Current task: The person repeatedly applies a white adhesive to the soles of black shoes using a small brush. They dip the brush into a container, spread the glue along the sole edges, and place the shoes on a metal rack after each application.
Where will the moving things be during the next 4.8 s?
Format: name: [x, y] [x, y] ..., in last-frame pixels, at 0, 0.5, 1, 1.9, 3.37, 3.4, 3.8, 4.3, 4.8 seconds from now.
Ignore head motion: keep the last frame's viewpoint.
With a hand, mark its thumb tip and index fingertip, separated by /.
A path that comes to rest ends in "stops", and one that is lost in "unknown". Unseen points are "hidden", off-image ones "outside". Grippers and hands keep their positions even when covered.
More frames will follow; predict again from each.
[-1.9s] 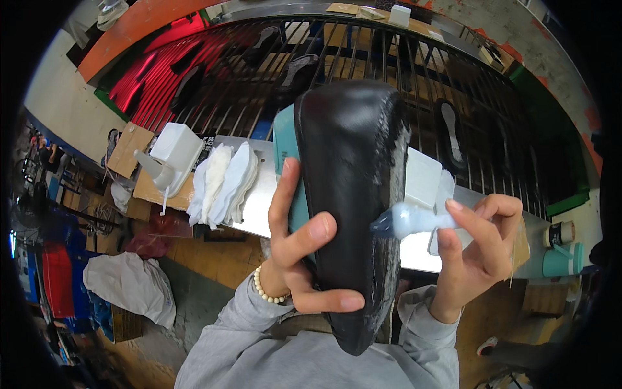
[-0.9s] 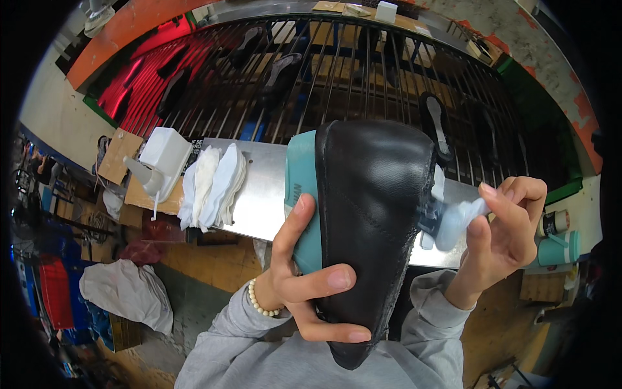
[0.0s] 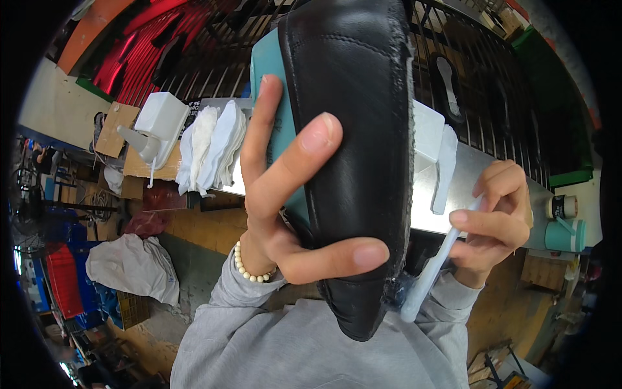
black leather shoe on teal last: [352, 156] [317, 159] [333, 167] [314, 188] [323, 193] [324, 194] [332, 196] [342, 213] [343, 226]
small white glue brush: [435, 263] [428, 264] [437, 206] [430, 264] [414, 196] [414, 211] [426, 252] [414, 248] [395, 208]
left hand: [387, 200]/[371, 216] [350, 156]/[296, 134] [379, 190]/[362, 175] [314, 140]/[250, 82] [345, 167]/[292, 124] [348, 168]/[295, 124] [340, 157]/[285, 95] [358, 209]/[322, 132] [342, 302]/[370, 235]
right hand: [424, 265]/[452, 216] [412, 266]/[436, 229] [430, 213]/[456, 172] [427, 265]/[441, 233] [400, 221]/[425, 182] [403, 225]/[427, 184] [407, 268]/[431, 213] [390, 260]/[416, 202] [394, 221]/[401, 166]

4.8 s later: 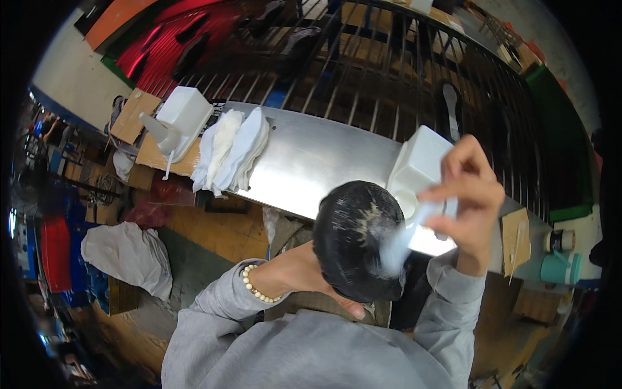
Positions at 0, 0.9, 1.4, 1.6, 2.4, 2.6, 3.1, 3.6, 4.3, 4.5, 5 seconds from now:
black leather shoe on teal last: [360, 241] [279, 226] [237, 197] [247, 192] [395, 173] [383, 144] [388, 155] [402, 200] [329, 199] [323, 196] [335, 192]
small white glue brush: [413, 229] [496, 171] [467, 165] [463, 190] [431, 304] [409, 299] [532, 153] [566, 133] [422, 221] [420, 218] [446, 217]
white fabric sole filler: [466, 188] [466, 188] [484, 201] [500, 192] [429, 312] [413, 311] [435, 219] [446, 214] [338, 178] [328, 177] [343, 184]
left hand: [353, 312]/[383, 252] [197, 230]/[281, 161] [172, 174]/[267, 128] [185, 160]/[283, 123] [350, 116]/[411, 131] [333, 100]/[375, 94] [323, 125]/[385, 117] [347, 157]/[395, 155] [304, 156]/[351, 165] [293, 153]/[342, 158] [286, 157]/[326, 151]
right hand: [410, 240]/[422, 191] [470, 177]/[473, 176] [462, 177]/[463, 170] [467, 194]/[467, 185] [417, 316]/[417, 307] [402, 310]/[405, 299] [434, 184]/[451, 166] [447, 136]/[518, 106] [438, 234]/[438, 224] [426, 227]/[430, 214] [445, 225]/[449, 213]

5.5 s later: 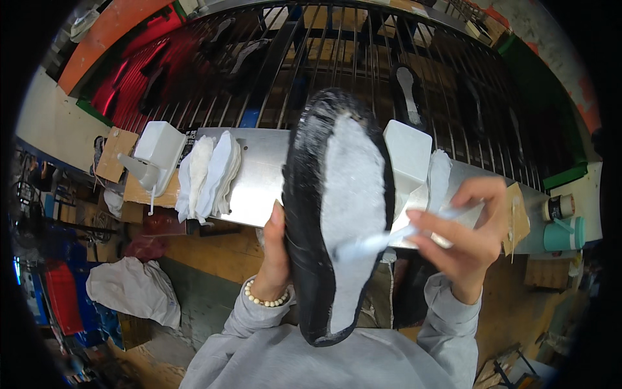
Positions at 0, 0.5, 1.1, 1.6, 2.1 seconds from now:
black leather shoe on teal last: [338, 214] [341, 217] [302, 149] [316, 81] [327, 25]
small white glue brush: [398, 235] [425, 164] [483, 219] [486, 214] [491, 230]
white fabric sole filler: [352, 214] [352, 212] [306, 121] [318, 72] [329, 18]
left hand: [261, 207]/[309, 180] [261, 193]/[310, 170] [303, 134]/[319, 129] [287, 102]/[304, 108] [318, 38]/[334, 35]
right hand: [407, 234]/[415, 205] [426, 193]/[443, 163] [469, 230]/[471, 220] [476, 226]/[480, 219] [485, 242]/[489, 237]

